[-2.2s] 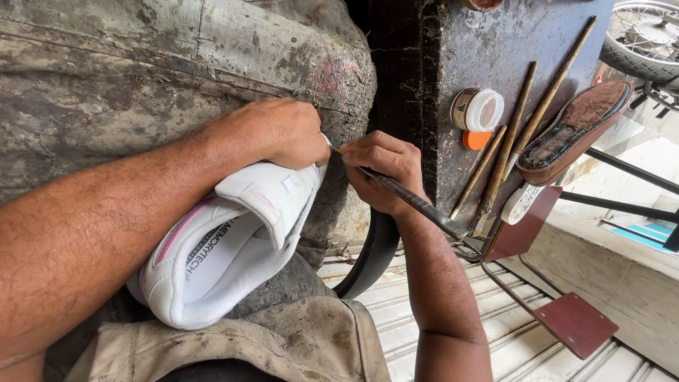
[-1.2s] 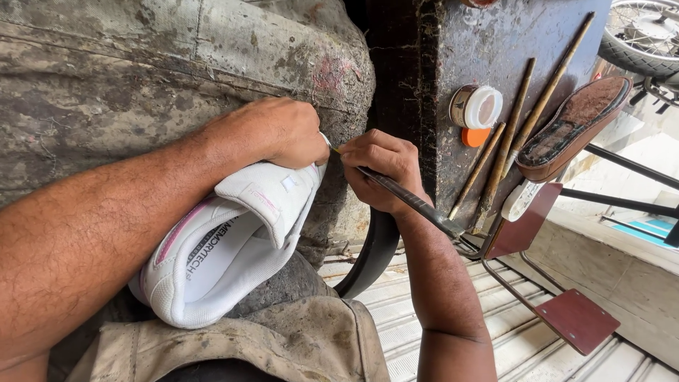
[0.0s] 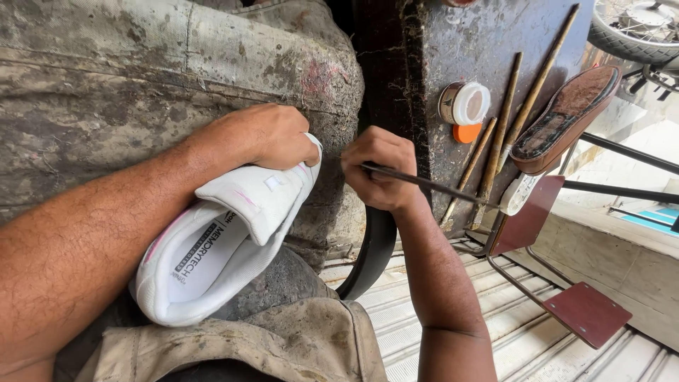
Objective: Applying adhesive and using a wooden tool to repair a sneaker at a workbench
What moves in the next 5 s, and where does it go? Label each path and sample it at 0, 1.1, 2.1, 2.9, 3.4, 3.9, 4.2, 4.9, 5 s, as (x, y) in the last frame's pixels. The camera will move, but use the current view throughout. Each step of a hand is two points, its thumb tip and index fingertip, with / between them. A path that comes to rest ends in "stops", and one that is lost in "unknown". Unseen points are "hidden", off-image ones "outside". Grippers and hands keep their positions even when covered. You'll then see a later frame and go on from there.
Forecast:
white and pink sneaker: (231, 228) (151, 243) (170, 243) (198, 218) (216, 209) (217, 216) (224, 237) (232, 222) (238, 218)
metal craft knife with yellow tape: (419, 183) hidden (492, 184) (570, 246) (516, 114) (497, 106) stops
short wooden-handled brush: (469, 171) (469, 171) (469, 171) (469, 171) (469, 171) (469, 171) (528, 220) (556, 142) (549, 130)
left hand: (314, 159)/(301, 150) (194, 146)/(217, 99) (264, 131)/(260, 113) (290, 136)/(284, 133) (290, 141)/(290, 137) (299, 154)/(295, 144) (325, 161)/(324, 150) (326, 157)/(321, 167) (333, 159)/(319, 169)

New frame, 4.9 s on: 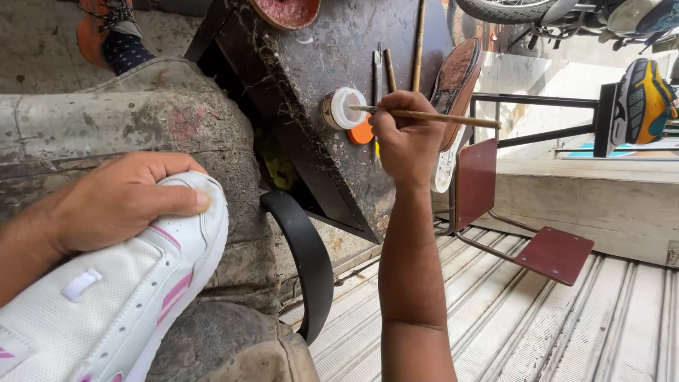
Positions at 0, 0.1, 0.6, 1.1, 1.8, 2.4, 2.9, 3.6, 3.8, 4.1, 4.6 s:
white and pink sneaker: (111, 297) (119, 290) (129, 281) (149, 268) (161, 297) (164, 289) stops
short wooden-handled brush: (424, 116) (416, 106) (422, 101) (428, 114) (343, 178) (307, 179) (304, 184) (302, 199) (302, 199) (295, 200) (290, 208)
left hand: (205, 197)/(209, 207) (214, 196)/(209, 209) (218, 203)/(210, 211) (229, 188)/(209, 198) (232, 194)/(229, 188) stops
right hand: (380, 113)/(380, 104) (375, 104)/(375, 99) (376, 100)/(380, 95) (396, 108)/(402, 107) (304, 179)/(316, 172) (263, 181)/(276, 174) (263, 180)/(275, 176) (264, 190)/(278, 190) (265, 190)/(277, 191) (261, 191)/(272, 194) (260, 191)/(266, 200)

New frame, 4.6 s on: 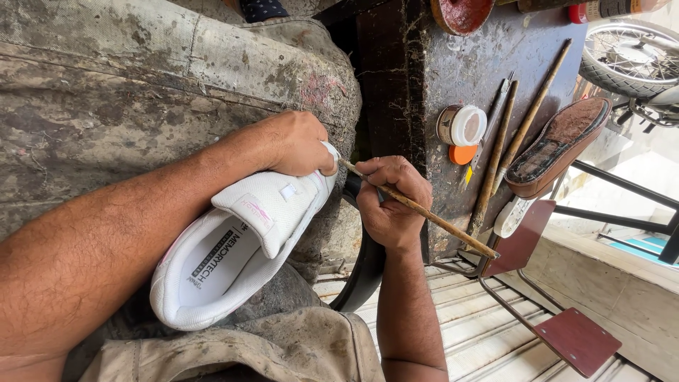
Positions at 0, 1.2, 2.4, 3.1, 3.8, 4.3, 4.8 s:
white and pink sneaker: (246, 235) (247, 234) (244, 233) (217, 270) (197, 322) (194, 327) (195, 361)
short wooden-handled brush: (419, 208) (421, 208) (413, 205) (459, 247) (470, 275) (528, 337) (409, 199)
left hand: (329, 167)/(324, 159) (328, 170)/(322, 162) (328, 170)/(324, 162) (350, 209)/(365, 175) (339, 207)/(357, 207) (338, 205)/(354, 213) (343, 304)/(339, 233)
right hand: (365, 177)/(371, 187) (368, 176)/(372, 188) (362, 173)/(367, 184) (391, 231)/(391, 240) (368, 278)/(365, 207) (371, 309)/(373, 308) (370, 227)/(351, 244)

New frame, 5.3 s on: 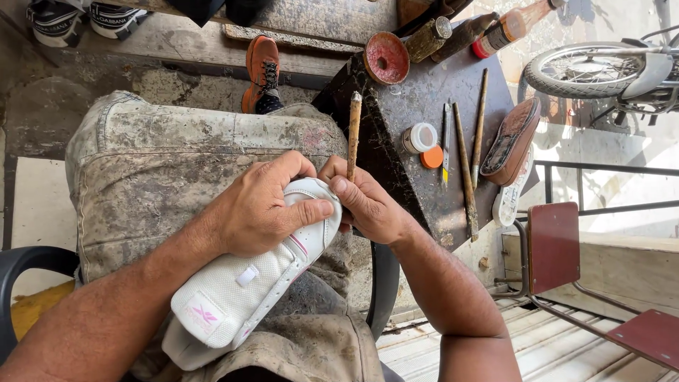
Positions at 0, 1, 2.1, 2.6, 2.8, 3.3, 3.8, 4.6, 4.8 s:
white and pink sneaker: (255, 274) (245, 261) (245, 257) (249, 262) (248, 262) (235, 262) (232, 261) (229, 266) (230, 268)
short wooden-handled brush: (352, 157) (444, 164) (426, 178) (415, 164) (420, 170) (344, 176) (330, 185) (324, 194) (327, 196)
left hand: (326, 202)/(310, 187) (318, 176)/(321, 181) (311, 190)/(322, 171) (316, 196)/(331, 179) (312, 194)/(327, 178) (294, 192)/(308, 172) (293, 181)/(302, 166) (289, 189)/(299, 172) (290, 195)/(300, 176)
right hand: (338, 180)/(326, 199) (422, 181)/(399, 199) (397, 183)/(379, 200) (383, 217)/(357, 181) (386, 219)/(359, 186) (354, 190)/(331, 190) (334, 200)/(323, 183) (332, 206)/(321, 188) (341, 206)/(325, 193)

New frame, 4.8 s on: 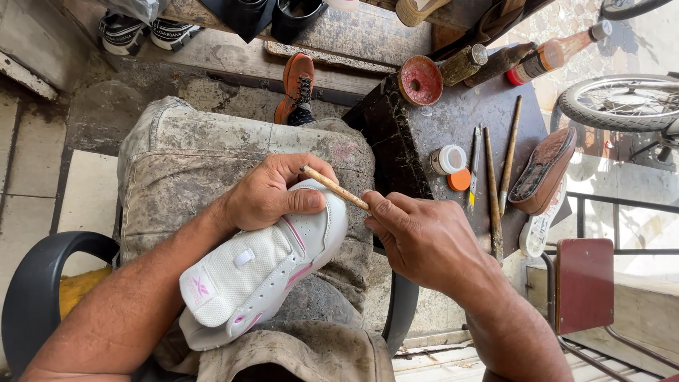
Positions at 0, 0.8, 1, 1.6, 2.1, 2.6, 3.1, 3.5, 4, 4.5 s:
white and pink sneaker: (262, 264) (254, 271) (254, 272) (259, 272) (275, 234) (312, 217) (313, 215) (313, 217) (309, 211) (312, 202)
short wooden-handled brush: (361, 204) (350, 216) (349, 217) (362, 215) (432, 182) (337, 299) (314, 298) (333, 282) (398, 199) (401, 189)
left hand: (324, 200)/(335, 184) (323, 220)/(330, 201) (324, 219)/(329, 200) (334, 220)/(335, 204) (328, 171)/(328, 142) (338, 201)/(340, 166) (338, 207)/(343, 173) (337, 213)/(343, 173) (333, 193)/(332, 164) (330, 171)/(331, 150)
right hand: (373, 214)/(360, 201) (353, 237)/(346, 217) (351, 236)/(346, 209) (386, 235)/(369, 206) (424, 183)/(407, 205) (327, 284)/(343, 272) (311, 270)/(337, 264) (329, 256)/(352, 253) (399, 195)/(395, 205) (390, 189)/(379, 201)

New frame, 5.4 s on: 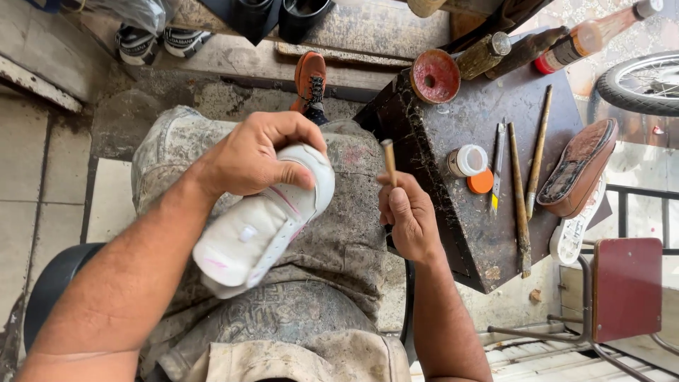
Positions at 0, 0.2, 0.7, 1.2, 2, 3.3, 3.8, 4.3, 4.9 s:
white and pink sneaker: (265, 223) (266, 238) (264, 237) (263, 239) (263, 241) (262, 233) (265, 228) (275, 227) (281, 223)
short wooden-handled brush: (392, 183) (362, 187) (344, 193) (343, 198) (340, 200) (357, 188) (362, 184) (525, 210) (539, 170)
left hand: (320, 185)/(326, 149) (318, 201)/(325, 173) (321, 197)/(327, 173) (323, 198)/(324, 177) (325, 202)/(324, 184) (320, 189)/(307, 171) (320, 180)/(314, 165) (332, 173)/(330, 163) (337, 179)/(322, 179)
right hand: (396, 190)/(377, 183) (369, 196)/(354, 191) (346, 200)/(336, 195) (347, 203)/(336, 196) (345, 210)/(336, 202) (334, 213)/(333, 188) (341, 201)/(339, 186) (501, 179)/(475, 185) (500, 163)/(501, 159)

